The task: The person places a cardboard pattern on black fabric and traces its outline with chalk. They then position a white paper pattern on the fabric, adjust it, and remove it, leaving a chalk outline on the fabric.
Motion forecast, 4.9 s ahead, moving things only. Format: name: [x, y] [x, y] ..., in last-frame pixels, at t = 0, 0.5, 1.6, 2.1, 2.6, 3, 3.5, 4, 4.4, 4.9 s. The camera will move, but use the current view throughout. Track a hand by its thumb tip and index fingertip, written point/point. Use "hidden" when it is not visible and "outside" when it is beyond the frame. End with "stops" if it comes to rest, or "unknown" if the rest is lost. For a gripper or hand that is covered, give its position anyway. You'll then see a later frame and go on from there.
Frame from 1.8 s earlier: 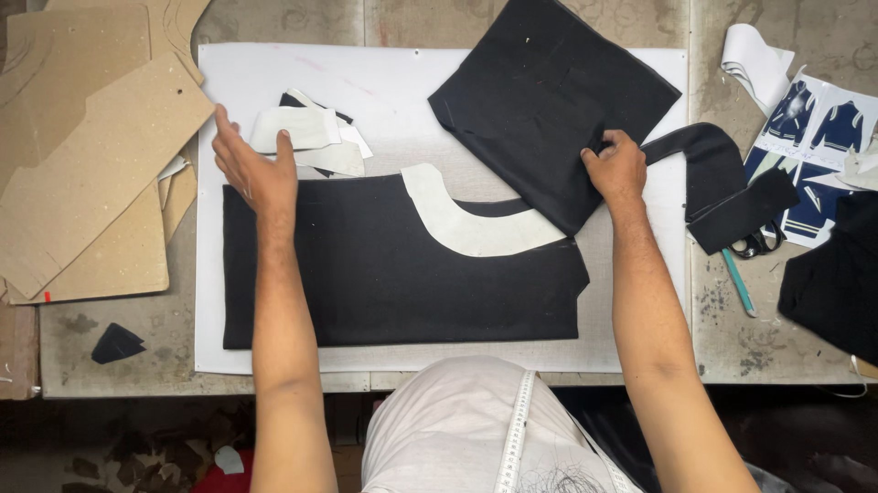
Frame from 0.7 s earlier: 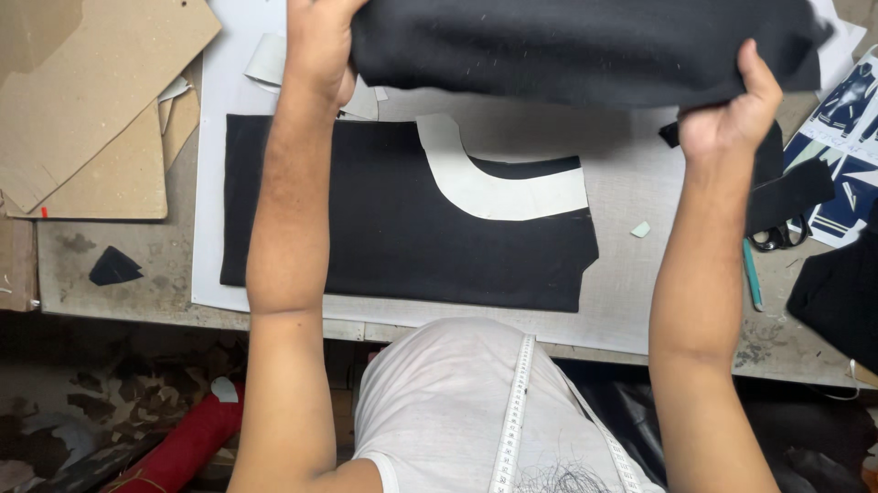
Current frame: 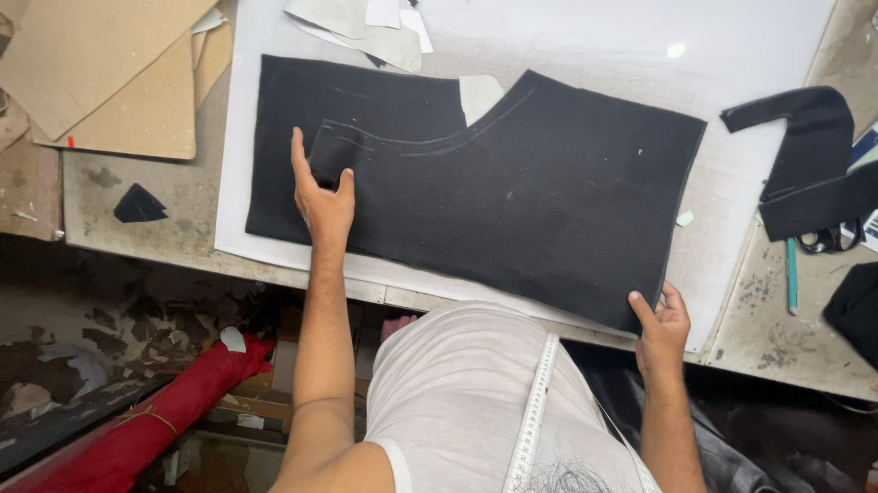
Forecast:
long curved white piece: [480, 96] [497, 94] [482, 171] [485, 170] [491, 169] [483, 158] [483, 157] [470, 151] stops
left hand: [349, 174]/[295, 134] [490, 103]/[477, 105] [420, 194]/[388, 170] [408, 197]/[392, 193] [411, 185]/[399, 187] [365, 142]/[346, 154] [389, 155]/[374, 161] [370, 136]/[348, 126] [411, 182]/[402, 162] [429, 200]/[412, 164]
right hand: [632, 293]/[647, 272] [574, 284]/[580, 266] [514, 169]/[524, 133] [516, 168]/[528, 133] [523, 156]/[536, 120] [520, 126]/[533, 103] [521, 123]/[536, 101] [534, 125]/[553, 98] [539, 124]/[560, 113] [539, 120]/[552, 115]

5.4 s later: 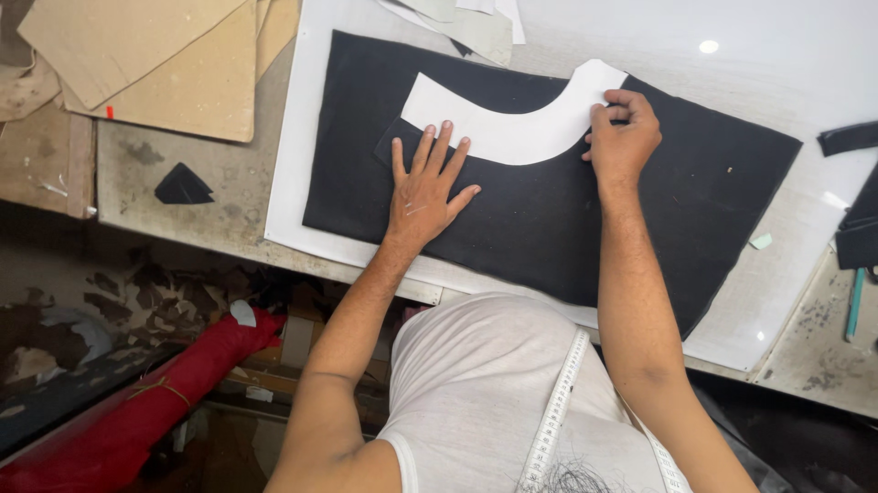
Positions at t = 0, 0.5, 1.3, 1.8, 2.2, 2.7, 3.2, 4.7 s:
long curved white piece: [528, 138] [524, 138] [531, 136] [526, 141] [508, 132] [507, 130] [515, 132] [513, 124]
left hand: [480, 192]/[467, 142] [470, 177]/[468, 151] [477, 148]/[479, 140] [481, 165]/[486, 153] [409, 133]/[400, 127] [409, 112]/[403, 113] [428, 90]/[417, 67] [404, 103]/[355, 61]
right hand: [599, 109]/[608, 97] [600, 105]/[607, 92] [601, 106]/[604, 97] [598, 114]/[600, 107] [514, 152]/[513, 142] [477, 161]/[470, 144] [491, 154]/[485, 149] [493, 162]/[481, 149]

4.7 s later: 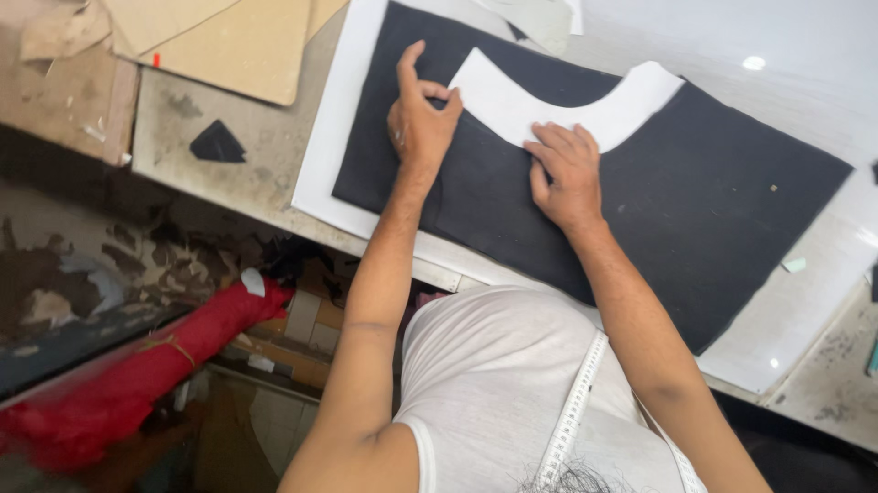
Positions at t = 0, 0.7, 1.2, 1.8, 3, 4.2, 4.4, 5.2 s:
long curved white piece: [569, 123] [593, 149] stops
small black fabric strip: hidden outside outside outside outside outside outside [505, 182]
short white curved piece: hidden hidden hidden hidden hidden outside outside [600, 190]
left hand: [456, 92]/[415, 44] [537, 161]/[544, 150] [539, 164]/[545, 141] outside outside outside outside [492, 148]/[506, 161]
right hand: [539, 160]/[529, 146] [613, 176]/[636, 146] [606, 177]/[625, 146] [611, 178]/[628, 151] [626, 184]/[640, 160] [630, 190]/[647, 167] [637, 183]/[670, 153] [666, 216]/[655, 213]

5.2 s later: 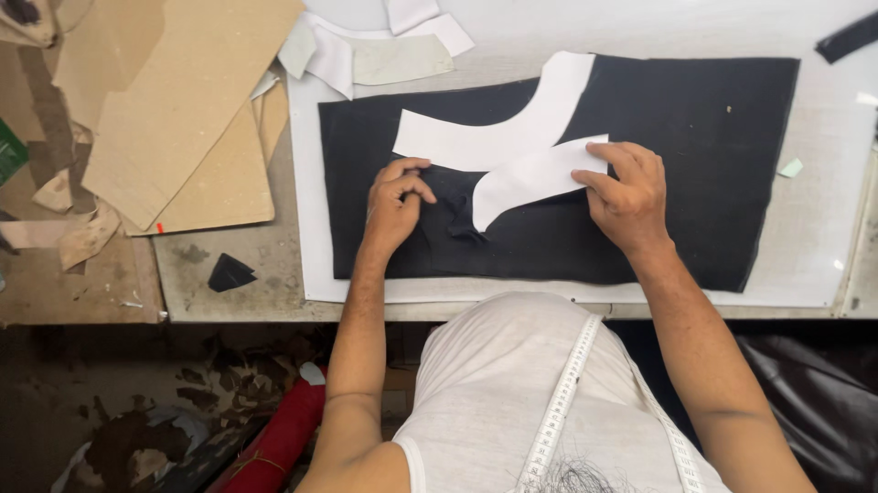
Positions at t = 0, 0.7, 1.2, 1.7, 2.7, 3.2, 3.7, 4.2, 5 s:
short white curved piece: [535, 178] [542, 196] stops
short white curved piece: hidden hidden hidden hidden hidden outside outside [539, 131] [548, 184]
left hand: [417, 188]/[431, 193] [465, 211]/[463, 180] [426, 205]/[417, 183] [451, 196]/[452, 181] [636, 25]/outside outside [645, 46]/[634, 22] [482, 156]/[477, 143] [491, 203]/[487, 205]
right hand: [594, 174]/[581, 177] [770, 143]/[770, 121] outside outside outside outside outside [602, 112]/[603, 86] [597, 173]/[608, 142]

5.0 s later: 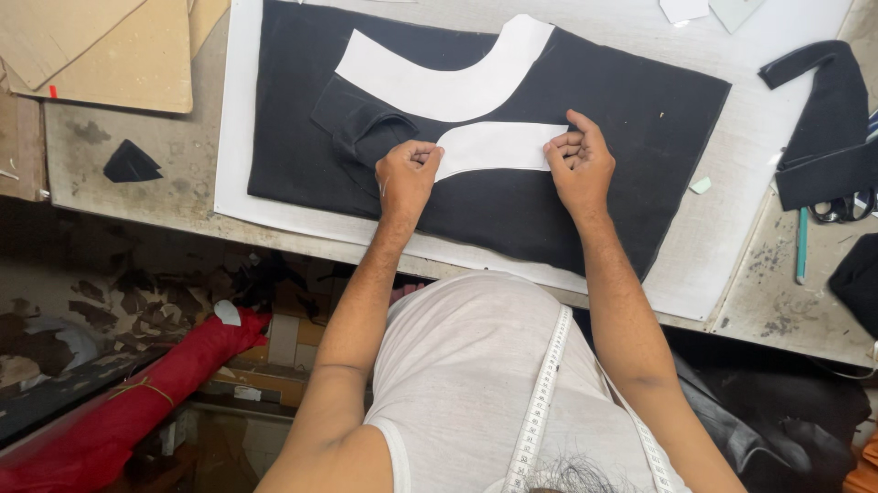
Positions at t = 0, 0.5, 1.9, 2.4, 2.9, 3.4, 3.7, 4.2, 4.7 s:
short white curved piece: [501, 145] [489, 147] [522, 140] [520, 141] [520, 146] [560, 142] [572, 140] [519, 172] hidden
short off-white curved piece: hidden hidden hidden outside outside [509, 127] [517, 142] [523, 172] [520, 208]
left hand: [438, 151]/[434, 152] [428, 194]/[423, 192] [462, 147]/[457, 147] [461, 150]/[455, 152] [462, 149]/[457, 149] [450, 137]/[449, 140] [464, 156]/[454, 142] [483, 188]/[482, 180] [482, 204]/[477, 179]
right hand: [551, 145]/[568, 116] [550, 146]/[569, 118] [603, 123]/[617, 100] outside outside [485, 179]/[481, 150] [482, 205]/[482, 164] [538, 180]/[534, 156] [723, 36]/[726, 33]

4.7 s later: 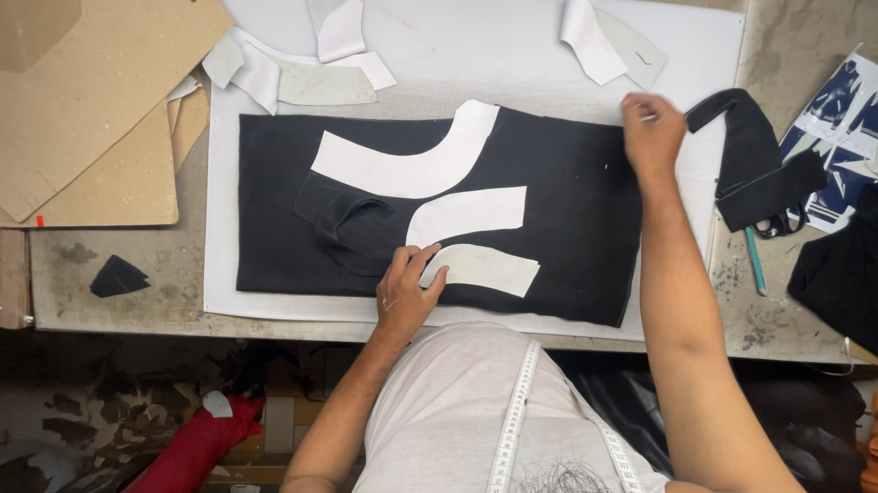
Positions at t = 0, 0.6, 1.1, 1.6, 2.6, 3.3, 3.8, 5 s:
long curved white piece: [423, 174] [423, 174] [423, 174] [423, 174] [492, 188] [446, 151] stops
small black fabric strip: [354, 226] [354, 226] [354, 226] [354, 226] [354, 226] [354, 226] [354, 226] [521, 176]
short off-white curved piece: [480, 267] [478, 264] [478, 264] [478, 264] [478, 264] [482, 257] [486, 159] [500, 159]
long curved off-white piece: [593, 44] [475, 140] [382, 192] [417, 161] [496, 167] [435, 141] stops
left hand: [444, 270]/[435, 249] [473, 178]/[449, 116] [336, 143]/[333, 128] [348, 159]/[302, 139] [421, 151]/[399, 114] [461, 259]/[451, 253] [449, 167]/[436, 129] [464, 199]/[465, 188]
right hand: [627, 100]/[629, 97] [493, 148]/[482, 135] [447, 221]/[441, 202] [472, 127]/[497, 95] [564, 140]/[569, 124] [501, 263]/[506, 250] [525, 149]/[526, 123] [559, 165]/[561, 157]

